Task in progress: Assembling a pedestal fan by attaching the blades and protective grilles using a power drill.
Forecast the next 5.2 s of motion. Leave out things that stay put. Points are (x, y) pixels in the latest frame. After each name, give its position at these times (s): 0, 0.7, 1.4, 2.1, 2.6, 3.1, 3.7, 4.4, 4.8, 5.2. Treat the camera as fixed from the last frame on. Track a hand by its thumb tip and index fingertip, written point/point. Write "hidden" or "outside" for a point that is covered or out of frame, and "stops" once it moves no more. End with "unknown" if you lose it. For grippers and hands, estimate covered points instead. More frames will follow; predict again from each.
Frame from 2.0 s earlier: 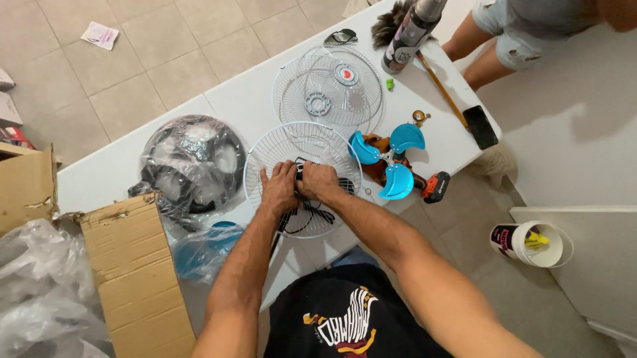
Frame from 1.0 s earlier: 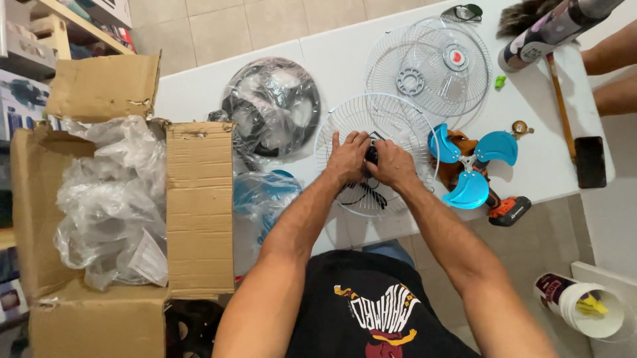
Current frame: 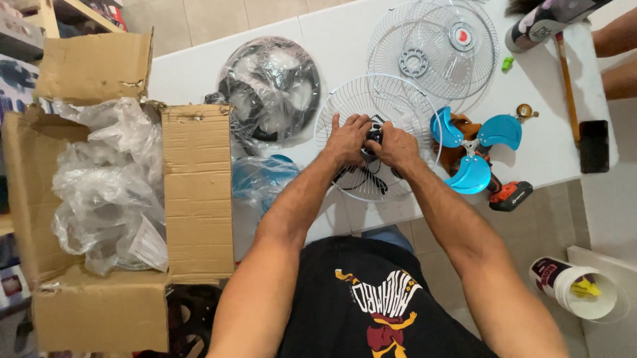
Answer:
left hand: (360, 167)/(370, 127) (367, 171)/(358, 151) (339, 146)/(341, 133) (377, 164)/(372, 114) (372, 158)/(371, 114) (369, 157)/(374, 117) (369, 156)/(375, 120) (367, 159)/(376, 121) (369, 154)/(374, 118) (371, 151)/(374, 117)

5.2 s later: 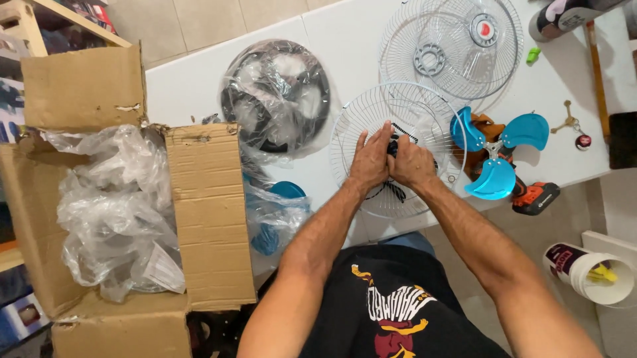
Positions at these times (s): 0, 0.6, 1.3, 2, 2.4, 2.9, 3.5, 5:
left hand: (386, 160)/(389, 124) (385, 159)/(388, 124) (345, 182)/(322, 158) (362, 210)/(345, 200) (364, 208)/(353, 200) (363, 208)/(354, 202) (356, 212)/(346, 209) (374, 261)/(362, 254)
right hand: (384, 155)/(401, 149) (386, 155)/(401, 148) (472, 196)/(478, 192) (528, 195)/(529, 187) (529, 186)/(528, 176) (523, 180)/(521, 169) (498, 179)/(496, 169) (489, 151)/(493, 147)

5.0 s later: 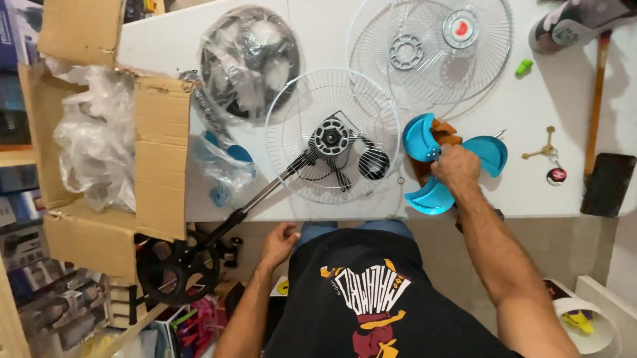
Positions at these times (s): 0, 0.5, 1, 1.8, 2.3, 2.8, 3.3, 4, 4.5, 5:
blue three-blade fan propeller: (445, 157) (479, 176) (320, 245) (346, 222) (341, 242) (285, 299) (261, 315) (255, 320) (285, 196) (294, 177)
left hand: (299, 235)/(294, 227) (268, 235)/(272, 225) (282, 256)/(284, 243) (310, 251)/(301, 236) (317, 268)/(303, 238) (278, 312)/(275, 279) (268, 309)/(265, 280) (265, 309)/(260, 283) (277, 207)/(270, 195) (287, 192)/(278, 184)
right hand: (439, 161)/(447, 158) (462, 180)/(474, 173) (344, 235)/(337, 221) (373, 191)/(367, 171) (359, 212)/(357, 200) (358, 329)/(355, 318) (252, 332)/(254, 343) (245, 352)/outside (300, 195)/(289, 191) (312, 173)/(304, 169)

